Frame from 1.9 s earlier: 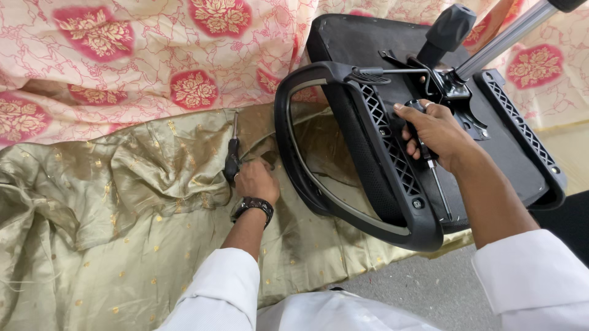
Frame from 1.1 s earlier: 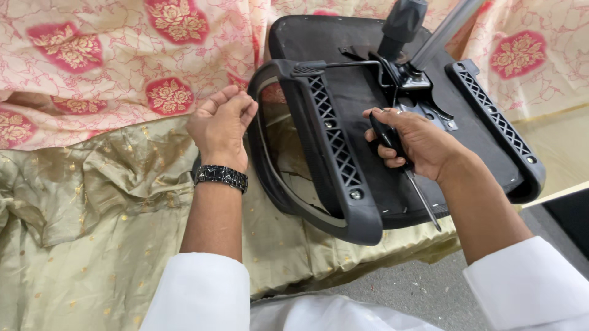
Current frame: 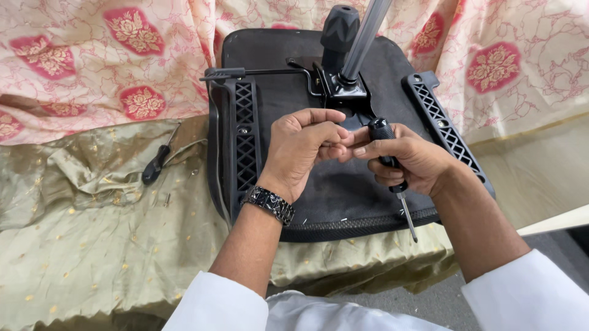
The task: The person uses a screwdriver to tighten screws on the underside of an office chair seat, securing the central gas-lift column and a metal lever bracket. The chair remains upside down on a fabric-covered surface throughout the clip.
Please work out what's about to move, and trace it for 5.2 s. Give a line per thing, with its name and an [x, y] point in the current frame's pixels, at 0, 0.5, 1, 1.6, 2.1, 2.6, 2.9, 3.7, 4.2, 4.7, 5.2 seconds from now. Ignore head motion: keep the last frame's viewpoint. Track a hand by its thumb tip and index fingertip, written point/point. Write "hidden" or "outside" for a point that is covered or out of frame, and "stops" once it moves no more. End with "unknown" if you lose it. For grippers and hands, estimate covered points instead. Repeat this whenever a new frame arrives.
black-handled screwdriver: [398, 185] [382, 164] [398, 142] [418, 64] [430, 38] [431, 77] [403, 73] [404, 22] outside outside [308, 1]
small metal screw: hidden [346, 105] [358, 100] hidden hidden hidden hidden hidden hidden hidden hidden
left hand: [338, 127]/[343, 117] [336, 114]/[341, 104] [349, 97]/[352, 96] [283, 46]/[278, 42] [298, 42]/[294, 40] [301, 19]/[298, 20] [283, 57]/[267, 46] [288, 59]/[282, 58] [289, 64]/[280, 57] [290, 62]/[280, 56] [292, 64]/[274, 58]
right hand: [363, 152]/[350, 143] [349, 122]/[347, 121] [359, 104]/[353, 101] [435, 35]/[441, 29] [458, 25]/[483, 28] [437, 40]/[438, 42] [421, 46]/[426, 50] outside outside outside outside

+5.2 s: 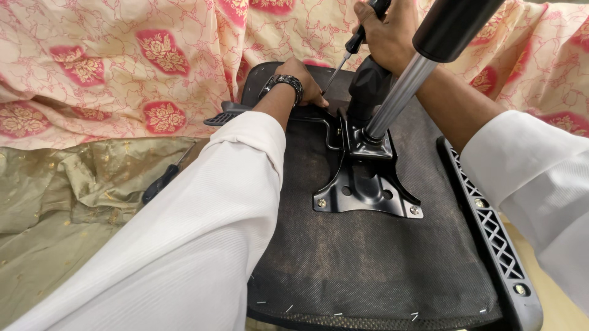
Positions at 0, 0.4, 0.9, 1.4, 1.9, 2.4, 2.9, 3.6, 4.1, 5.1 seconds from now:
black-handled screwdriver: [353, 44] [400, 48] [401, 63] [403, 61] [404, 61] [405, 62] [410, 64] [414, 69] [427, 81] [426, 81]
left hand: [327, 105]/[310, 96] [326, 105]/[306, 97] [324, 101]/[316, 99] [323, 94]/[314, 95] [323, 96]/[315, 96] [324, 97]/[316, 97] [324, 99]/[317, 98] [322, 98]/[315, 97] [318, 89]/[317, 89] [317, 95]/[316, 94]
right hand: [358, 4]/[373, 0] outside [359, 82]/[397, 73] [361, 79]/[397, 69] [361, 79]/[398, 74] [361, 80]/[399, 74] [361, 80]/[400, 75] [363, 77]/[401, 73] [359, 76]/[404, 76] [359, 79]/[406, 69]

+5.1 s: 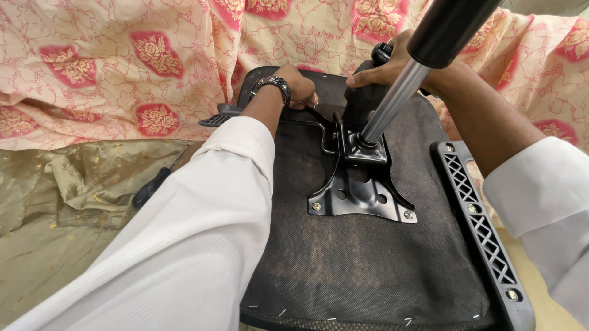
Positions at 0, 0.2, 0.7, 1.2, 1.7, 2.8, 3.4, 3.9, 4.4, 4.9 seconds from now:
black-handled screwdriver: [421, 87] [424, 80] [385, 5] [346, 46] [346, 49] [338, 51] stops
left hand: [315, 99]/[315, 99] [314, 98]/[311, 99] [314, 99]/[307, 103] [316, 98]/[317, 103] [312, 103]/[310, 106] [321, 109]/[312, 103] stops
right hand: [356, 84]/[401, 76] [359, 56]/[397, 62] outside/[389, 5] [349, 9]/[363, 12] [348, 15]/[366, 13] [341, 24]/[359, 2] [340, 24]/outside [348, 25]/[359, 3] [350, 18]/[348, 11] [343, 18]/[347, 12]

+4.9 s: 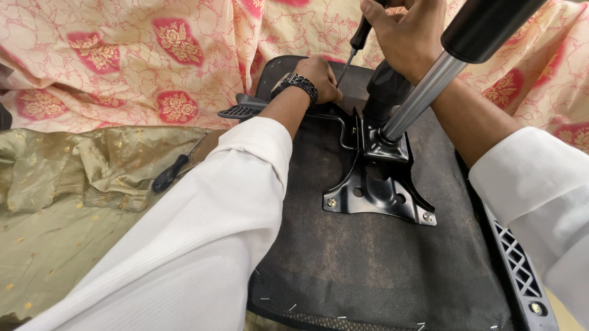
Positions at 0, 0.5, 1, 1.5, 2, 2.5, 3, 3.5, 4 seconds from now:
right hand: [370, 3]/outside [373, 6]/[377, 0] [373, 8]/[379, 1] [370, 11]/[377, 3] [376, 11]/[378, 6] [383, 15]/[380, 2] [373, 6]/outside [371, 13]/[375, 6] [369, 11]/[376, 2]

